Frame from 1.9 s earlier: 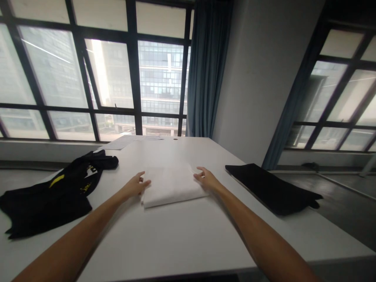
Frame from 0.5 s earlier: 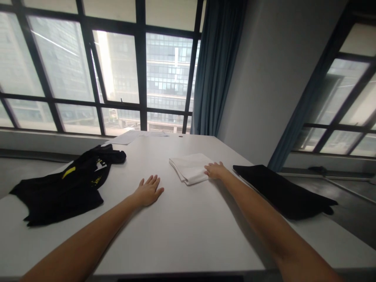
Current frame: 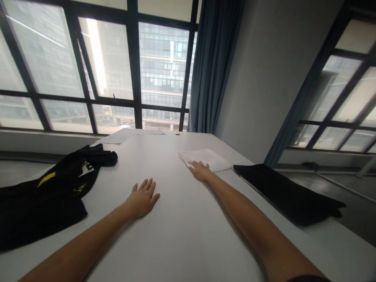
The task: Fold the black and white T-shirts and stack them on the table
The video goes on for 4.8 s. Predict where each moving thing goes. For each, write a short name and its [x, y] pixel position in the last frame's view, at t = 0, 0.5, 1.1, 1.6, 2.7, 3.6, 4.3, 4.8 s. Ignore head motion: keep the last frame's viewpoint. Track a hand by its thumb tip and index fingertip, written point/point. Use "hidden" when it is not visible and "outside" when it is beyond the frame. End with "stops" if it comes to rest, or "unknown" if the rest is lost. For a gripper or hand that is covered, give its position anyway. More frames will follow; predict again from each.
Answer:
folded white T-shirt: [206, 161] [229, 156] [234, 159] stops
black T-shirt with white and yellow print: [66, 179] [66, 179] [65, 175] [112, 171] [190, 187] [190, 194] [189, 191] [186, 198]
left hand: [158, 194]/[156, 183] [158, 195]/[156, 184] [100, 170]/[96, 171] [108, 126]/[112, 128] [128, 175]/[123, 169] [160, 183]/[159, 172] [132, 169]/[135, 166] [171, 204]/[174, 195]
right hand: [190, 168]/[189, 162] [215, 162]/[215, 158] [203, 189]/[197, 183] [206, 192]/[200, 184] [215, 185]/[213, 183] [218, 193]/[209, 189] [216, 192]/[210, 188] [198, 196]/[193, 191]

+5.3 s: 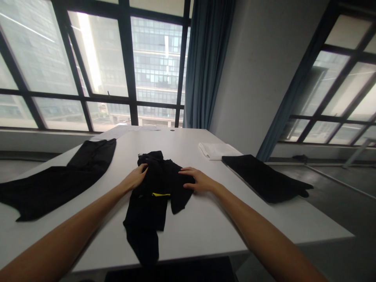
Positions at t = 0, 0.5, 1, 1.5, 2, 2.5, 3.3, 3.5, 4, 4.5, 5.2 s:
black T-shirt with white and yellow print: [157, 190] [161, 184] [168, 175] [175, 175] [175, 175] [153, 169] [157, 167] [158, 166] [158, 161] [156, 173] [158, 175]
left hand: [150, 166]/[149, 165] [138, 176]/[151, 168] [139, 171]/[137, 162] [132, 175]/[125, 164] [135, 161]/[133, 158] [130, 135]/[125, 127] [127, 166]/[126, 162] [115, 188]/[120, 182] [110, 176]/[106, 180] [118, 184]/[123, 174] [130, 197]/[138, 177]
right hand: [184, 186]/[177, 173] [193, 182]/[191, 177] [196, 174]/[193, 168] [213, 176]/[215, 169] [207, 163]/[204, 164] [193, 135]/[196, 133] [195, 164]/[195, 164] [201, 188]/[198, 183] [207, 168]/[209, 173] [206, 182]/[203, 169] [202, 197]/[194, 175]

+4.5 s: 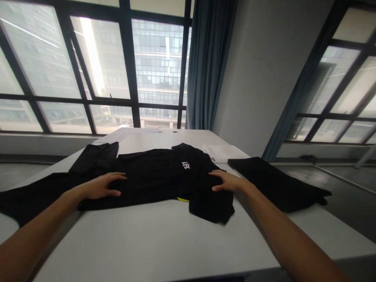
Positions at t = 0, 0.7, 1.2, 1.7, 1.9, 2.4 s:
black T-shirt with white and yellow print: [160, 179] [162, 181] [155, 190] [158, 191] [159, 188] [163, 176]
left hand: [120, 192]/[126, 180] [133, 206]/[141, 183] [136, 166]/[134, 163] [135, 154]/[133, 151] [139, 151]/[137, 148] [123, 187]/[131, 177]
right hand: [213, 188]/[209, 174] [210, 206]/[199, 181] [189, 166]/[189, 160] [184, 151]/[187, 148] [185, 149]/[189, 147] [202, 167]/[203, 168]

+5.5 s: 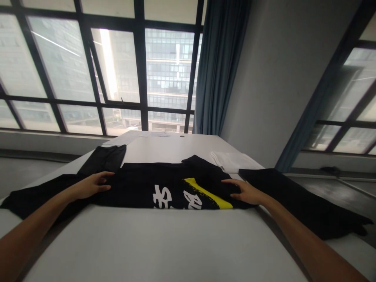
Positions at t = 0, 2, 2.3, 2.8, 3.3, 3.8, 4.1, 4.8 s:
black T-shirt with white and yellow print: [170, 186] [167, 198] [162, 200] [164, 195] [164, 202] stops
right hand: [232, 196]/[221, 181] [222, 178]/[225, 179] [199, 164]/[198, 161] [209, 158]/[206, 155] [221, 196]/[218, 195] [218, 205]/[211, 191] [225, 195]/[223, 198] [207, 191]/[216, 185]

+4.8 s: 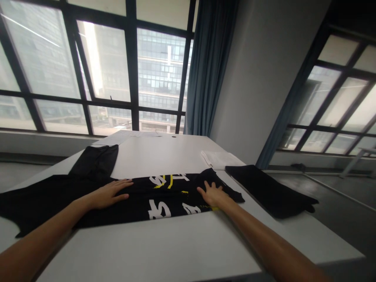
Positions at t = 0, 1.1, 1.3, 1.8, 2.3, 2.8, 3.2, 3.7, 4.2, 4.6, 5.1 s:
black T-shirt with white and yellow print: [162, 197] [153, 177] [154, 176] [165, 168] [178, 174] [180, 175] [179, 176] [180, 176] [181, 177] [183, 192] [178, 183]
left hand: [129, 196]/[134, 186] [131, 191]/[134, 189] [131, 193]/[135, 184] [144, 194]/[148, 190] [168, 203]/[172, 197] [168, 198]/[168, 200] [167, 199]/[171, 193] [157, 212]/[170, 216] [158, 203]/[164, 203] [167, 215]/[161, 217] [165, 192]/[163, 180]
right hand: [199, 186]/[206, 181] [172, 159]/[177, 157] [169, 165]/[173, 160] [168, 169]/[170, 164] [201, 191]/[194, 193] [179, 209]/[175, 194] [183, 190]/[181, 187] [186, 209]/[184, 208] [206, 204]/[197, 199] [209, 213]/[206, 209] [193, 186]/[193, 181]

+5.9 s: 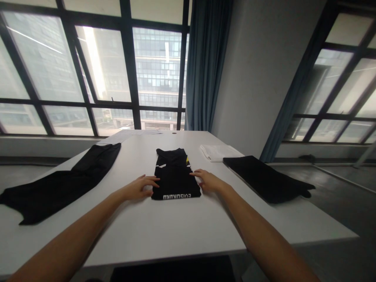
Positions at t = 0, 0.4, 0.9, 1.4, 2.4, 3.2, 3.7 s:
black T-shirt with white and yellow print: [175, 175] [176, 177] [168, 180] [169, 173] [171, 177] [217, 144] [253, 168]
left hand: [152, 192]/[158, 188] [157, 184]/[156, 186] [155, 178]/[152, 165] [151, 168]/[155, 162] [158, 185]/[157, 174] [156, 185]/[157, 177] [136, 171]/[133, 168]
right hand: [200, 184]/[189, 175] [195, 181]/[189, 182] [182, 175]/[183, 166] [187, 169]/[182, 165] [175, 167]/[181, 167] [224, 133]/[228, 130] [269, 165]/[273, 160]

